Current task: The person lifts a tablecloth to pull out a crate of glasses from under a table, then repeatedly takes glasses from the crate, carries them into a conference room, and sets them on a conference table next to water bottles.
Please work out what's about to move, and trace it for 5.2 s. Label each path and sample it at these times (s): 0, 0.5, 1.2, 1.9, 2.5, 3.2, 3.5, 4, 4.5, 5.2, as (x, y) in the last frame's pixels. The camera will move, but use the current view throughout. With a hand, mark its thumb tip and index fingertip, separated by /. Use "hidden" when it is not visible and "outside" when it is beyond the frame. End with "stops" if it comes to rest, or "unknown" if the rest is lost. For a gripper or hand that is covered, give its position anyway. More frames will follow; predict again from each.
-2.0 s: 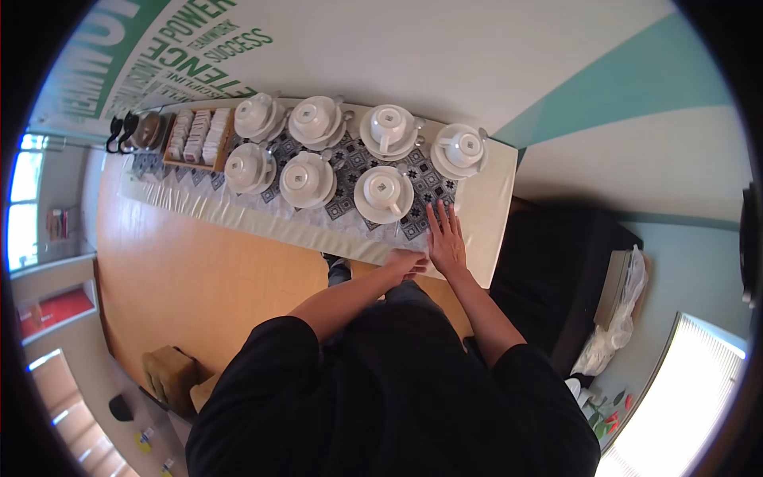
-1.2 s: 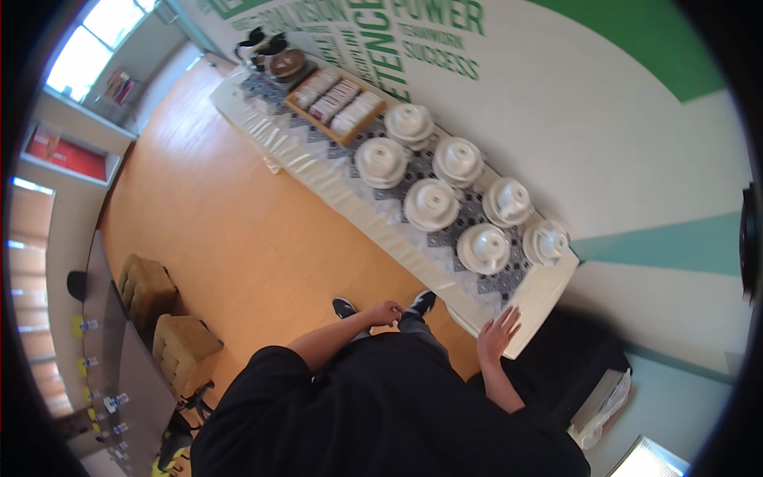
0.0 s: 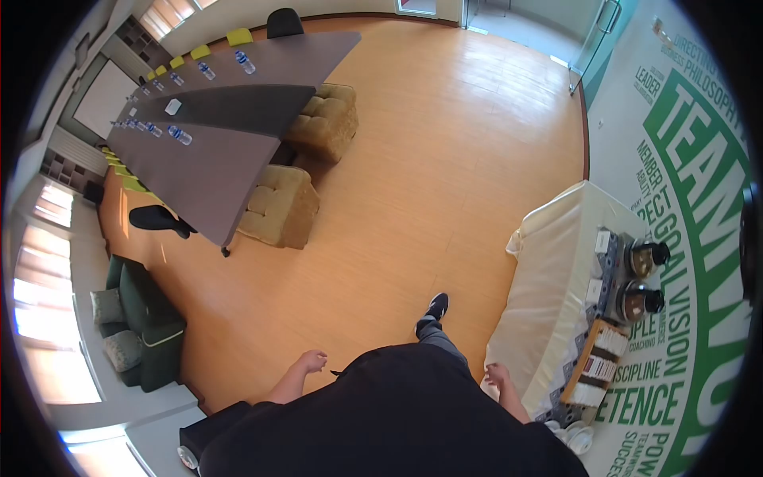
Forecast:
left hand: (327, 359)/(326, 358) (350, 293)/(350, 296) (429, 75)/(428, 82) (448, 72)/(450, 76) (503, 13)/(503, 16) (490, 17)/(489, 19) (494, 8)/(495, 11) outside outside outside
right hand: (487, 366)/(486, 367) (506, 187)/(503, 188) (534, 184)/(531, 191) (552, 69)/(550, 72) (563, 72)/(563, 75) (560, 22)/(562, 26) (557, 23)/(556, 25) (555, 20)/(553, 20) (563, 4)/(560, 6) (565, 9)/(563, 10)

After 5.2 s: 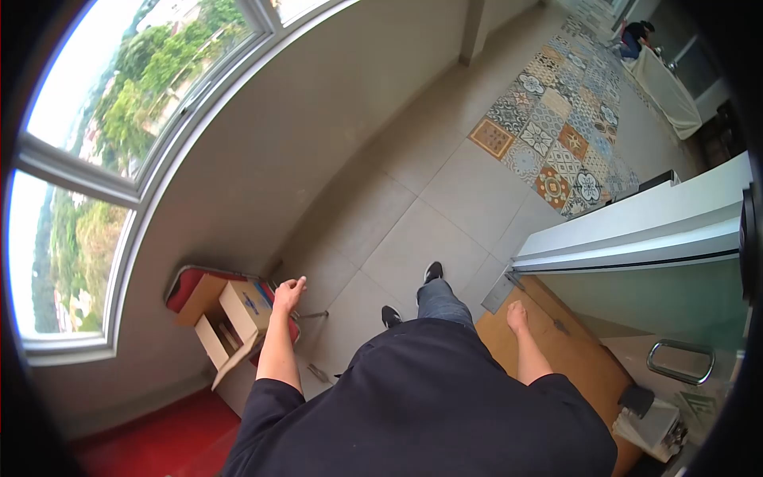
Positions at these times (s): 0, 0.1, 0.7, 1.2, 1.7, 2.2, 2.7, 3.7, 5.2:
left hand: (304, 277)/(301, 288) (305, 233)/(307, 252) (344, 194)/(345, 187) (403, 100)/(396, 105) (505, 48)/(500, 49) (511, 53)/(508, 56) (569, 55)/(567, 56) (612, 77)/(609, 78) (668, 111)/(668, 112)
right hand: (513, 300)/(508, 307) (508, 305)/(506, 308) (543, 173)/(540, 184) (546, 175)/(540, 184) (548, 167)/(541, 171) (613, 136)/(610, 135) (607, 141)/(605, 141) (663, 155)/(661, 157) (699, 164)/(697, 163)

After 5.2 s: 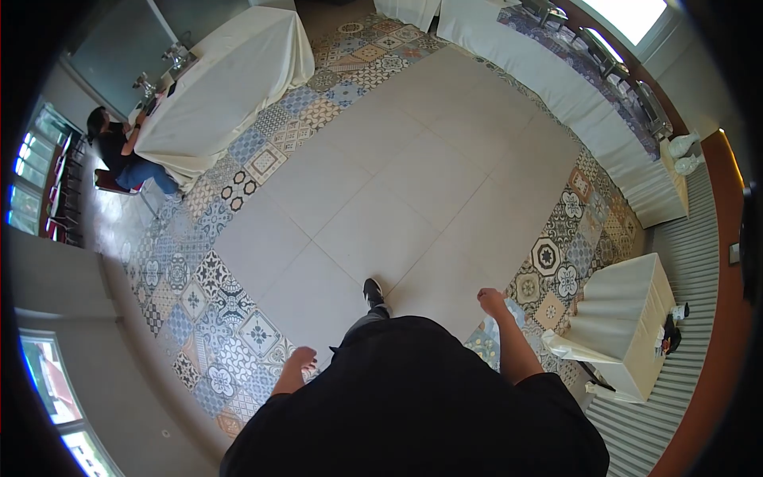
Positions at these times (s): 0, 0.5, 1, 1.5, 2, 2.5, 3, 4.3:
cream satin tablecloth: (227, 91) (227, 91) (227, 91) (227, 91) (227, 91) (227, 91) (227, 91) (262, 87)
left hand: (313, 350)/(317, 355) (309, 177)/(311, 178) (301, 178)/(302, 183) (290, 122)/(290, 128) (270, 72)/(271, 74) (281, 67)/(282, 70) (280, 65)/(281, 68) (276, 69)/(272, 68)
right hand: (482, 298)/(478, 299) (469, 249)/(464, 254) (449, 112)/(446, 116) (391, 65)/(391, 69) (360, 44)/(361, 47) (326, 29)/(327, 31) (297, 37)/(298, 39) (274, 40)/(270, 42)

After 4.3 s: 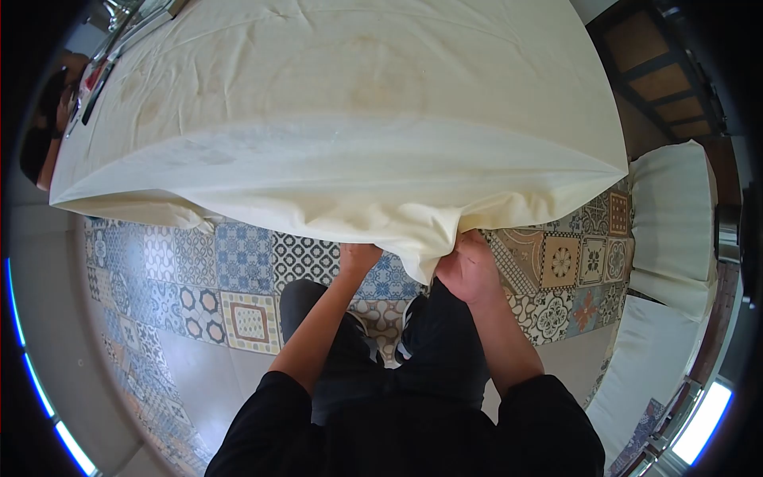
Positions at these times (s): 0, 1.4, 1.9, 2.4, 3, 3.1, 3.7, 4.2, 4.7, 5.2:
cream satin tablecloth: (358, 143) (363, 118) (400, 98) (406, 66) (401, 42) (396, 29) (383, 39) (364, 84) stops
grey-blue plastic crate of glasses: hidden hidden (404, 227) (404, 227) (404, 227) (404, 227) (404, 227) (404, 227) (404, 227) (371, 198)
left hand: (382, 236)/(378, 215) (410, 293)/(420, 297) (290, 208)/(314, 210) (222, 163)/(258, 128) (218, 81)/(223, 41) (227, 54)/(234, 21) (272, 31)/(284, 14) (316, 218)/(321, 201) (281, 160)/(284, 155) (298, 147)/(298, 145)
right hand: (451, 233)/(435, 205) (459, 287)/(453, 255) (604, 219)/(603, 173) (630, 151)/(622, 112) (638, 119)/(636, 69) (655, 71)/(656, 43) (582, 55)/(583, 40) (493, 267)/(481, 260) (489, 154)/(479, 156) (472, 140)/(471, 141)

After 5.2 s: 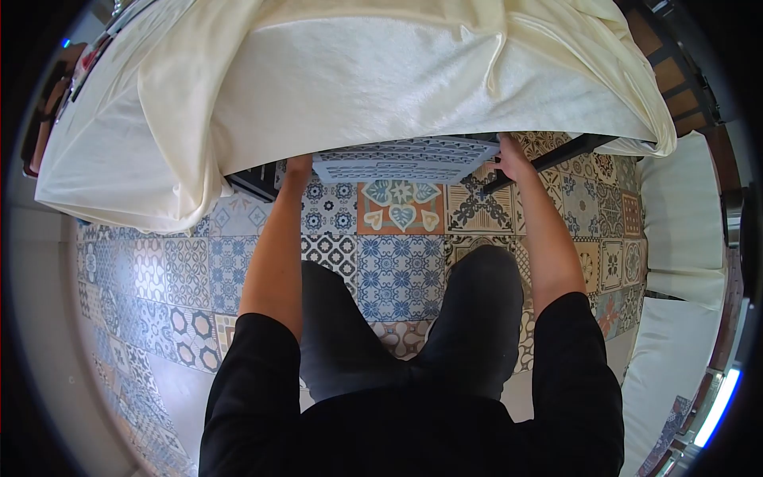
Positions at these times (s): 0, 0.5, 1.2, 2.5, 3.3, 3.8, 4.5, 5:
cream satin tablecloth: (364, 72) (364, 72) (364, 72) outside (391, 7) (406, 20) (403, 23) outside
grey-blue plastic crate of glasses: (403, 157) (411, 162) (445, 182) (408, 125) stops
left hand: (301, 140)/(300, 143) (295, 132)/(297, 134) (273, 144)/(280, 143) unknown
right hand: (498, 126)/(494, 131) (499, 118)/(489, 121) (500, 137)/(500, 133) (653, 31)/(637, 40) (705, 116)/(684, 122) (524, 188)/(520, 202) (651, 188)/(669, 167) (671, 82)/(673, 58)

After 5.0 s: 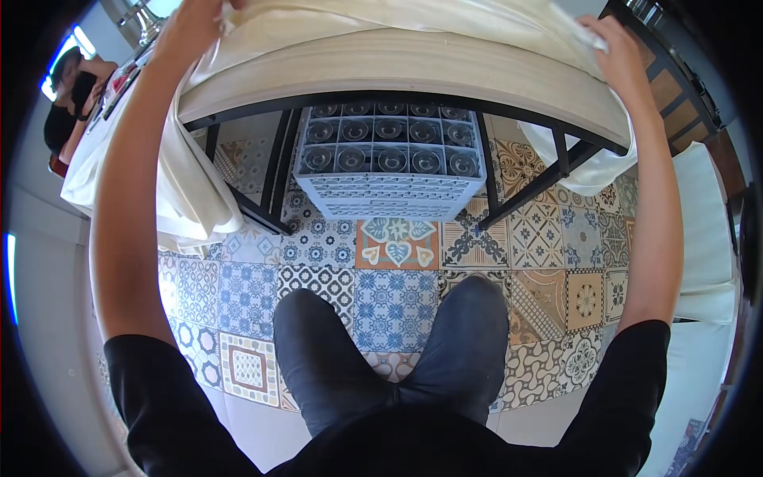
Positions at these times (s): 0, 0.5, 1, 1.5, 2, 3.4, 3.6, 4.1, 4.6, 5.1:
cream satin tablecloth: (364, 14) (391, 22) (412, 19) (352, 15) (213, 116) stops
grey-blue plastic crate of glasses: (390, 155) (390, 155) (390, 155) (390, 155) (390, 155) (392, 143) (392, 144) (391, 137) stops
left hand: (224, 17)/outside (229, 45)/(233, 31) (245, 33)/(247, 17) (231, 32)/(238, 22) (318, 169)/(323, 160) (304, 150)/(311, 161) (304, 149)/(313, 160) (304, 146)/(313, 159) (301, 154)/(311, 166) (300, 152)/(308, 164)
right hand: (591, 45)/(585, 23) (616, 99)/(615, 64) (630, 78)/(631, 65) (638, 92)/(627, 78) (551, 192)/(548, 185) (478, 155)/(465, 163) (477, 154)/(463, 165) (478, 156)/(469, 164) (481, 163)/(470, 167) (483, 163)/(471, 168)

